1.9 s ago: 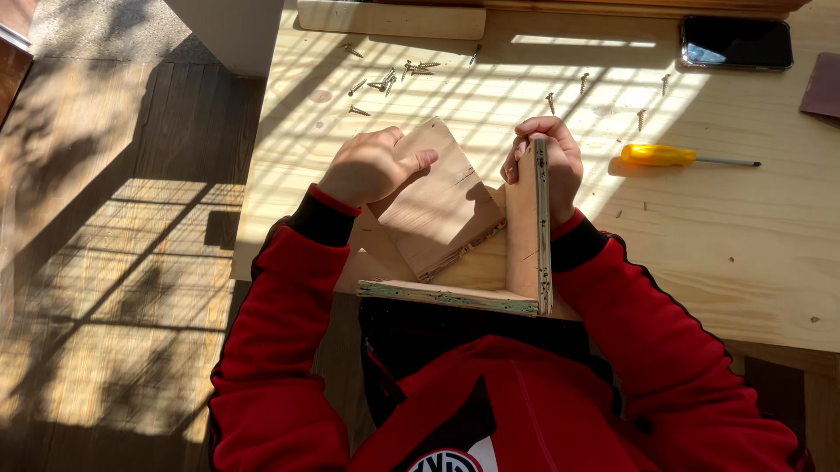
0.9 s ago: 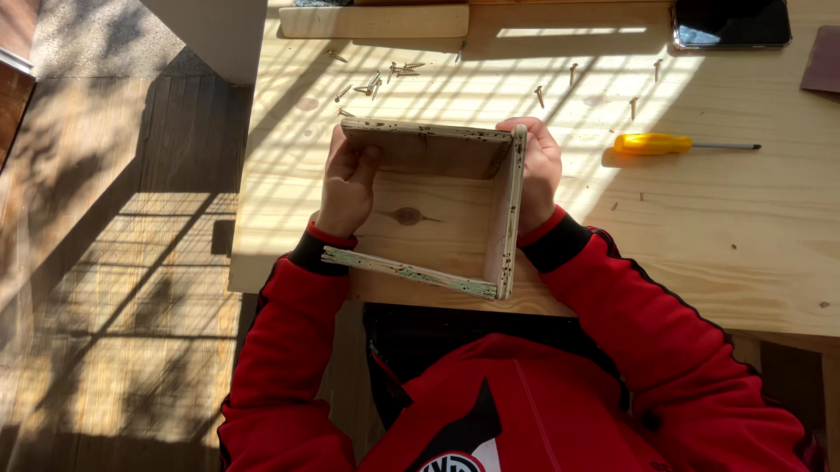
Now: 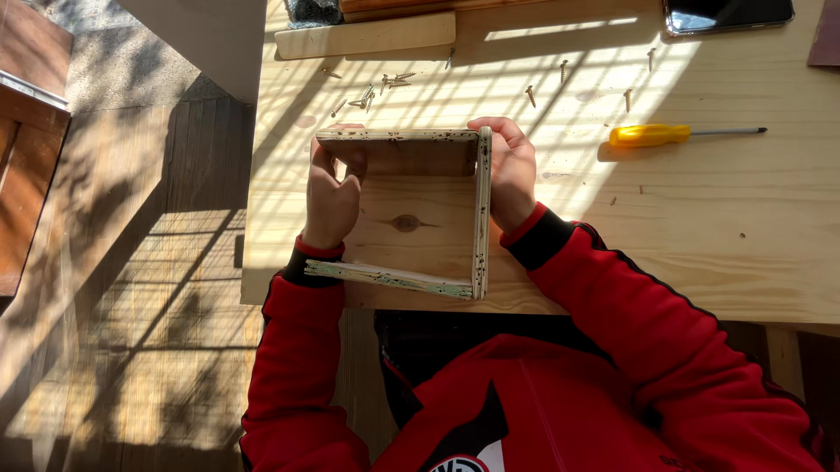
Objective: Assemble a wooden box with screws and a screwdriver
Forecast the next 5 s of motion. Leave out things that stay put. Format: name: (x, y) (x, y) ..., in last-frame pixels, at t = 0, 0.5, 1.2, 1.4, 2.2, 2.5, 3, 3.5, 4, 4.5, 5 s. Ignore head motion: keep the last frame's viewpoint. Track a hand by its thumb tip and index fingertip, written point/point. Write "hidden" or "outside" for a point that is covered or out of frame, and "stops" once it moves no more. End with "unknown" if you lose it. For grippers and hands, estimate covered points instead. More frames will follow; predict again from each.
single plywood panel: (400, 149) (428, 143) (346, 135) (346, 134) (348, 135) stops
left hand: (358, 160)/(356, 138) (425, 147)/(401, 138) (474, 150)/(458, 143) (476, 148)/(472, 130) (475, 152)/(473, 138) (481, 150)/(477, 135) (478, 148)/(474, 134) (479, 151)/(477, 134) (477, 152)/(473, 135) (476, 155)/(470, 140) (473, 157)/(469, 141)
right hand: (480, 137)/(467, 126) (479, 132)/(465, 124) (485, 140)/(474, 135) (486, 137)/(479, 133) (516, 139)/(504, 139) (520, 136)/(503, 136) (502, 126)/(501, 134) (515, 135)/(505, 133) (517, 128)/(500, 149) (510, 129)/(500, 160) (521, 130)/(501, 158)

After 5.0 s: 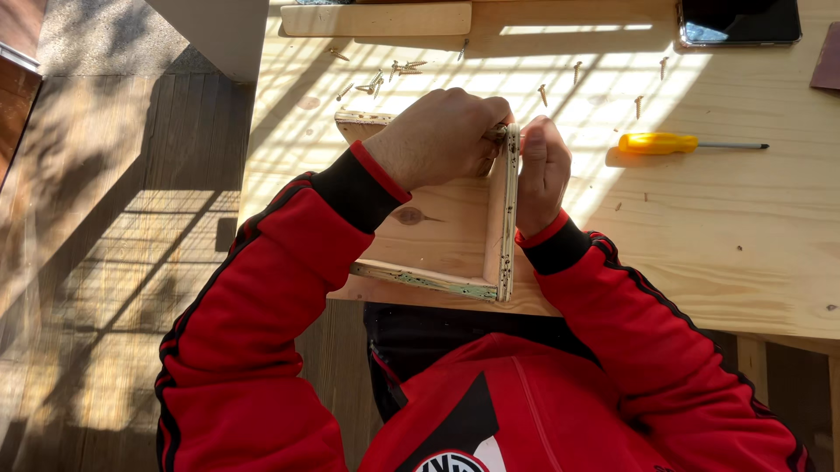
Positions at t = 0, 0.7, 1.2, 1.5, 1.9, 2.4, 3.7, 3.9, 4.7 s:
right hand: (545, 127)/(519, 155) (537, 125)/(525, 151) (535, 124)/(526, 152) (534, 131)/(523, 148) (532, 135)/(521, 147) (533, 134)/(520, 148) (533, 130)/(525, 156) (531, 143)/(529, 151) (527, 139)/(527, 155)

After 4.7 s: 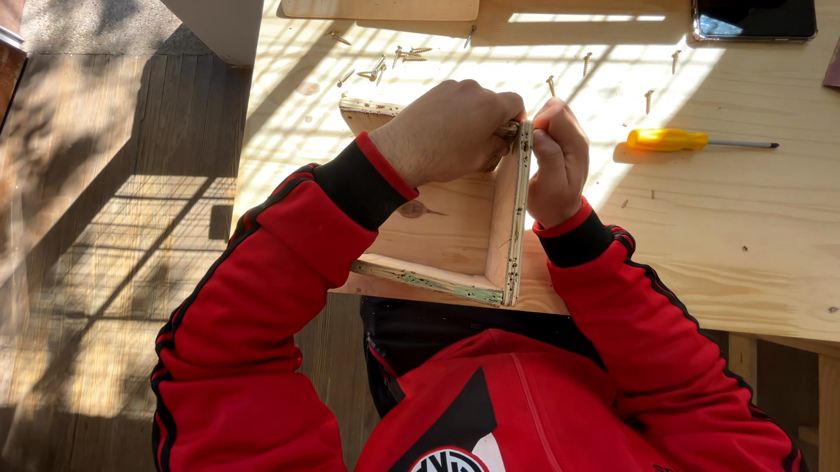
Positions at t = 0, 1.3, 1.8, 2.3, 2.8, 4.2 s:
left hand: (492, 139)/(495, 131) (496, 132)/(518, 118) (506, 145)/(532, 112) (507, 148)/(537, 111) (504, 143)/(526, 113) (559, 149)/(506, 135)
right hand: (539, 132)/(537, 149) (536, 133)/(536, 135) (530, 123)/(519, 130) (563, 106)/(542, 125) (515, 184)/(507, 148) (527, 175)/(513, 153)

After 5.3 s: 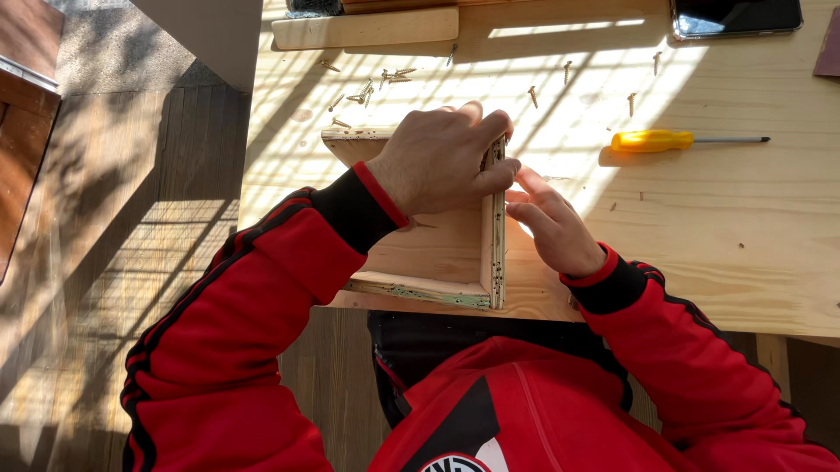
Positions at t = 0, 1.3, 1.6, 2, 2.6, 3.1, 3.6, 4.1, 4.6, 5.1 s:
yellow-handled screwdriver: (673, 140) (717, 140) (707, 145) (664, 143) (644, 141) (629, 143) (630, 146) (625, 148) (628, 145) (631, 142)
right hand: (506, 203)/(490, 163) (699, 143)/(744, 122) (712, 147)/(751, 127) (674, 150)/(735, 115) (663, 142)/(710, 123) (678, 136)/(675, 122) (680, 148)/(686, 135) (687, 144)/(668, 150) (683, 155)/(674, 132) (662, 148)/(695, 122)

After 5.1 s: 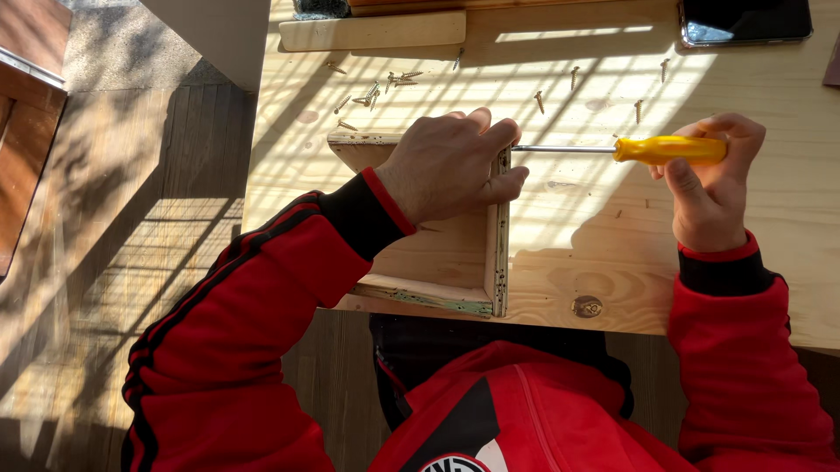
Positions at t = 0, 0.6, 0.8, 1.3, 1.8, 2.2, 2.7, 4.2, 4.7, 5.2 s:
single plywood panel: (365, 148) (364, 149) (364, 149) (364, 148) (348, 149) (421, 158) (421, 158) (443, 243) (502, 319) (480, 299)
L-shaped plywood assembly: (496, 260) (497, 260) (496, 261) (496, 259) (500, 258) (496, 252) (502, 253) (468, 136) (507, 204) (460, 195)
yellow-handled screwdriver: (642, 149) (637, 156) (636, 158) (609, 157) (574, 188) stops
left hand: (521, 174)/(502, 142) (521, 173)/(501, 144) (521, 174)/(500, 144) (519, 172)/(500, 143) (513, 165)/(497, 95) (367, 209)/(342, 166) (383, 176)/(371, 168) (387, 248)/(358, 207) (430, 343)/(458, 329) (423, 338)/(446, 335)
right hand: (673, 157)/(707, 131) (674, 156)/(678, 145) (669, 156)/(679, 153) (620, 163)/(643, 150) (523, 196)/(512, 160) (519, 179)/(518, 154) (483, 187)/(511, 139) (538, 280)/(548, 237) (598, 287)/(620, 201) (542, 284)/(539, 229)

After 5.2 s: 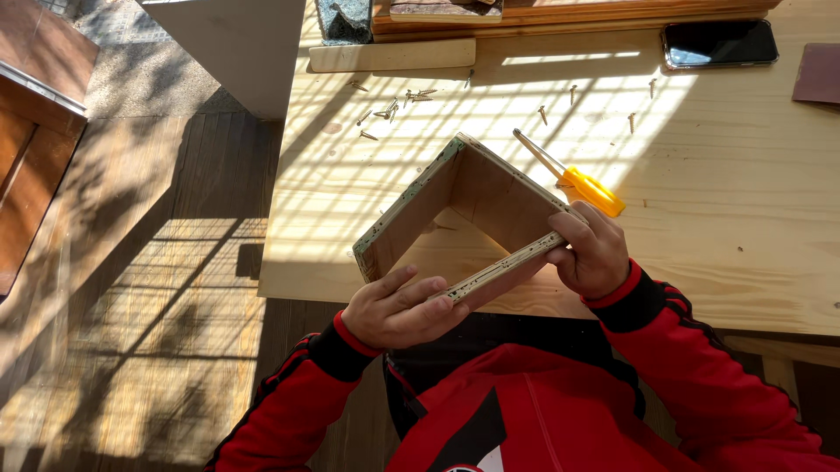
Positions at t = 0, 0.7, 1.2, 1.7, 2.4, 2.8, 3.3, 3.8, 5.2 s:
single plywood panel: (499, 275) (450, 267) (420, 247) (375, 252) (372, 262) (370, 260) (369, 260) (371, 256) (375, 257)
L-shaped plywood assembly: (479, 184) (476, 160) (474, 143) (475, 147) (472, 144) (473, 142) (471, 144) (473, 144) (475, 138)
left hand: (447, 313)/(469, 306) (351, 210)/(354, 202) (325, 159)/(300, 134) (489, 242)/(473, 228) (492, 232)/(475, 224) (492, 233)/(476, 220) (490, 234)/(476, 219) (495, 233)/(479, 215) (498, 217)/(498, 196)
right hand: (554, 265)/(549, 218) (519, 260)/(513, 220) (484, 243)/(485, 211) (500, 242)/(480, 204) (498, 245)/(485, 195) (497, 244)/(483, 195) (495, 243)/(481, 195) (495, 247)/(486, 188) (592, 130)/(580, 111)

